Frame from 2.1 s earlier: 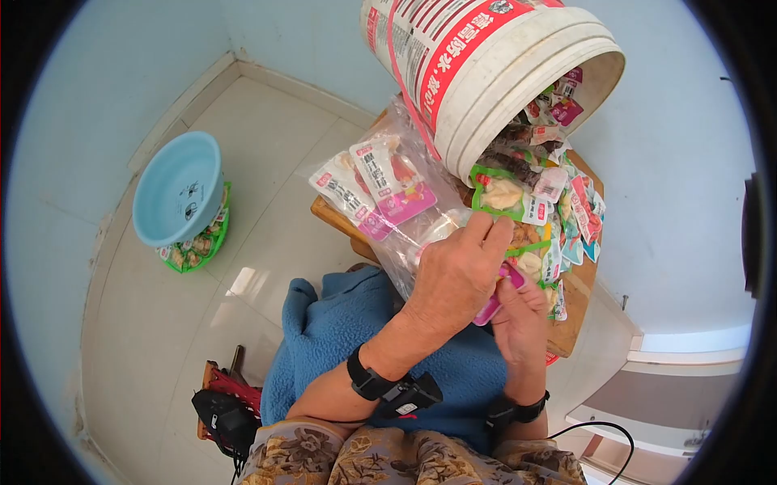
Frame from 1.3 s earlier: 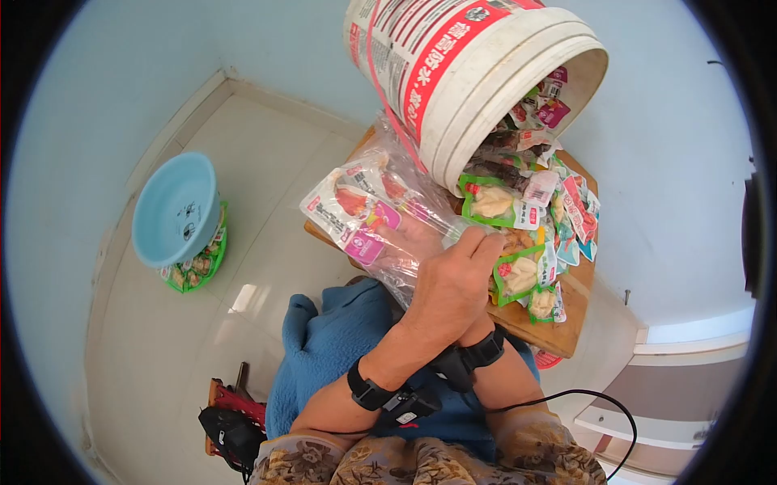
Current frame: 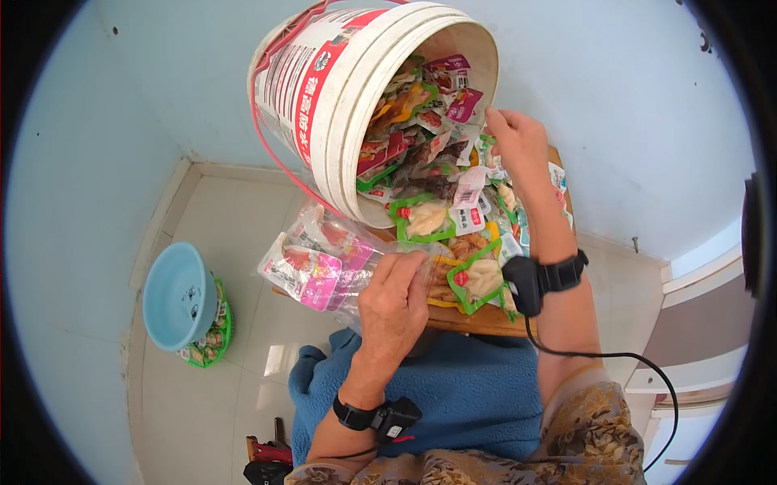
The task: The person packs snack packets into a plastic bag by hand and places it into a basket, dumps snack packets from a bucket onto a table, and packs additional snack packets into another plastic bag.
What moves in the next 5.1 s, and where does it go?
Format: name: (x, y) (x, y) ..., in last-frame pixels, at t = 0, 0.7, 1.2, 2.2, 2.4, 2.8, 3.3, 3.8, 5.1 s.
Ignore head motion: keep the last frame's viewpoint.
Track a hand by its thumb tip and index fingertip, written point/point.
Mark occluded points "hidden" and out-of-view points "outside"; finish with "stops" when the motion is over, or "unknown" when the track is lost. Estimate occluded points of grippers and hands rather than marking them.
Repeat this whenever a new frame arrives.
clear zip bag with pink snack packets: (340, 264) (333, 267) (322, 272) (317, 274) (317, 276) (321, 274) (370, 283) (381, 285) outside
pink and white snack packet: (306, 274) (300, 275) (290, 279) (287, 280) (286, 280) (289, 281) (327, 278) (342, 284) hidden
pink and white snack packet: (456, 104) (487, 100) (475, 315) (330, 242) (321, 236) (322, 243) (351, 243) (365, 244) hidden
left hand: (418, 268)/(422, 256) (415, 271)/(419, 257) (408, 275)/(411, 256) (419, 293)/(421, 266) (420, 291)/(421, 265) (425, 284)/(419, 268) (327, 311)/(342, 279) (367, 344)/(405, 313) outside
right hand: (489, 112)/(489, 124) (489, 95)/(487, 102) (512, 314)/(496, 307) (385, 282)/(374, 274) (353, 263)/(345, 259) (395, 272)/(386, 272) (446, 263)/(452, 252) (454, 259)/(439, 249) outside

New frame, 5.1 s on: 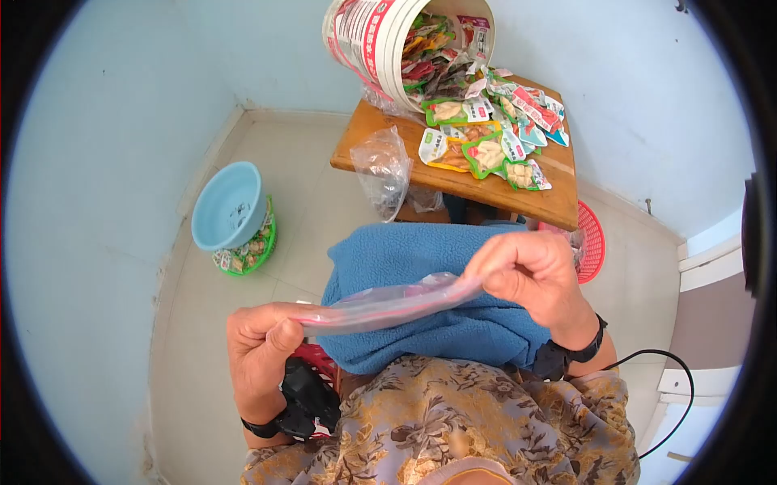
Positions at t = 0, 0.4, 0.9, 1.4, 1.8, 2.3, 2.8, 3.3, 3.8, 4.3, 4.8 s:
clear zip bag with pink snack packets: (388, 306) (393, 319) (393, 316) (430, 313) (422, 316) (403, 318) (402, 314) (375, 319) (403, 317) (393, 311) (381, 325)
left hand: (289, 320)/(318, 315) (308, 339)/(313, 340) (318, 307)/(295, 296) (413, 324)/(407, 312) (413, 340)/(396, 335) (395, 298)/(385, 297) (399, 309)/(385, 309) (317, 318)/(306, 320) (400, 307)/(389, 292) (393, 281)/(385, 300) (398, 286)/(396, 292)
right hand: (481, 276)/(480, 284) (484, 291)/(482, 298) (479, 273)/(475, 280) (456, 304)/(460, 303) (445, 335)/(438, 318) (428, 355)/(414, 342) (420, 290)/(416, 299) (432, 278)/(423, 299) (432, 275)/(422, 297) (434, 296)/(435, 249) (418, 354)/(401, 313)

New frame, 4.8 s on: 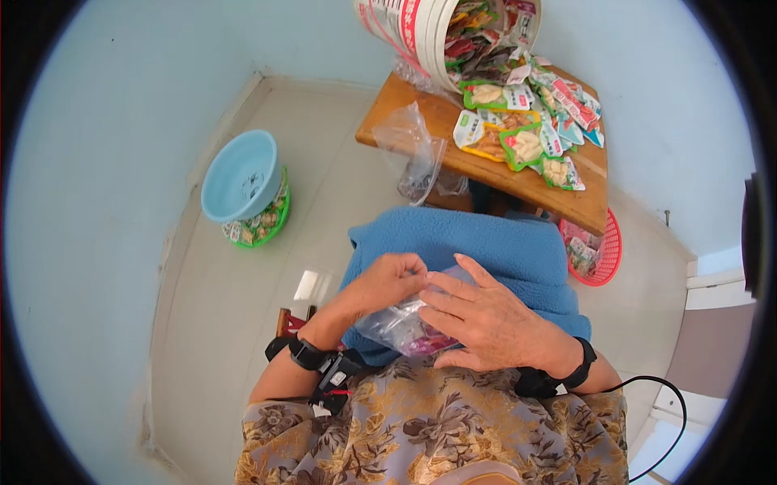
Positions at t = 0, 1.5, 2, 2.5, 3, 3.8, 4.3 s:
clear zip bag with pink snack packets: (407, 323) (473, 292) (421, 273) (428, 266) (421, 264) (421, 293) (430, 313)
left hand: (425, 279)/(422, 285) (461, 303)/(455, 291) (362, 268)/(347, 213) (379, 305)/(380, 257) (357, 270)/(360, 266) (368, 285)/(371, 307) (366, 294)/(348, 302)
right hand: (445, 358)/(433, 316) (463, 327)/(449, 285) (458, 278)/(442, 286) (465, 262)/(445, 276) (464, 257)/(442, 270) (477, 284)/(463, 304) (481, 288)/(472, 274)

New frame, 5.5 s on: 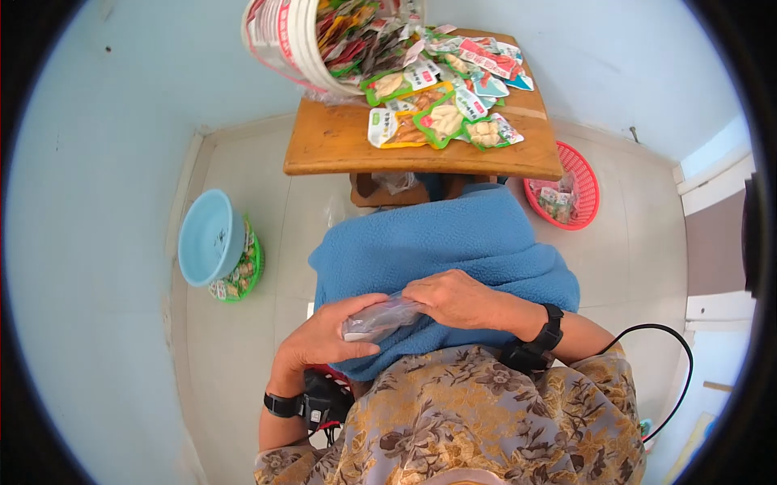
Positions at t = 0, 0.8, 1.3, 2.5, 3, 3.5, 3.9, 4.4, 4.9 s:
clear zip bag with pink snack packets: (382, 319) (604, 202) (576, 165) hidden hidden hidden hidden hidden hidden
empty clear zip bag: (333, 215) hidden hidden hidden hidden (325, 238) (186, 178) (334, 78) (373, 95)
left hand: (378, 354)/(387, 303) (449, 218)/(451, 212) (452, 200)/(458, 215) (324, 218)/(322, 219) (354, 242)/(342, 227) (322, 236)/(321, 241) (181, 181)/(197, 193) (389, 89)/(379, 108) (372, 98)/(366, 112)
right hand: (418, 309)/(414, 301) (615, 211)/(609, 209) (582, 172)/(578, 170) (564, 196)/(562, 198) (611, 180)/(608, 177) (572, 127)/(568, 125) (445, 33)/(432, 33) (388, 61)/(370, 78) (404, 76)/(399, 77)

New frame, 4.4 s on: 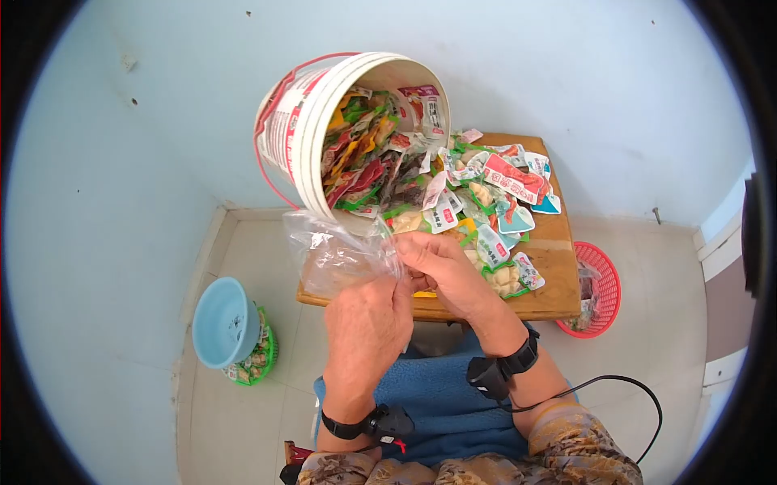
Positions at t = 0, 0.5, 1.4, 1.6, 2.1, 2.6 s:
empty clear zip bag: (344, 255) (387, 254) (406, 254) (404, 259) (371, 264) (368, 270)
left hand: (401, 279)/(391, 295) (386, 268)/(378, 283) (343, 245)/(341, 245) (336, 244)/(341, 236) (304, 248)/(314, 245) (287, 253)/(293, 251)
right hand: (402, 244)/(383, 252) (422, 232)/(417, 232) (445, 214)/(431, 223) (445, 217)/(431, 229) (429, 222)/(424, 232) (426, 226)/(423, 239)

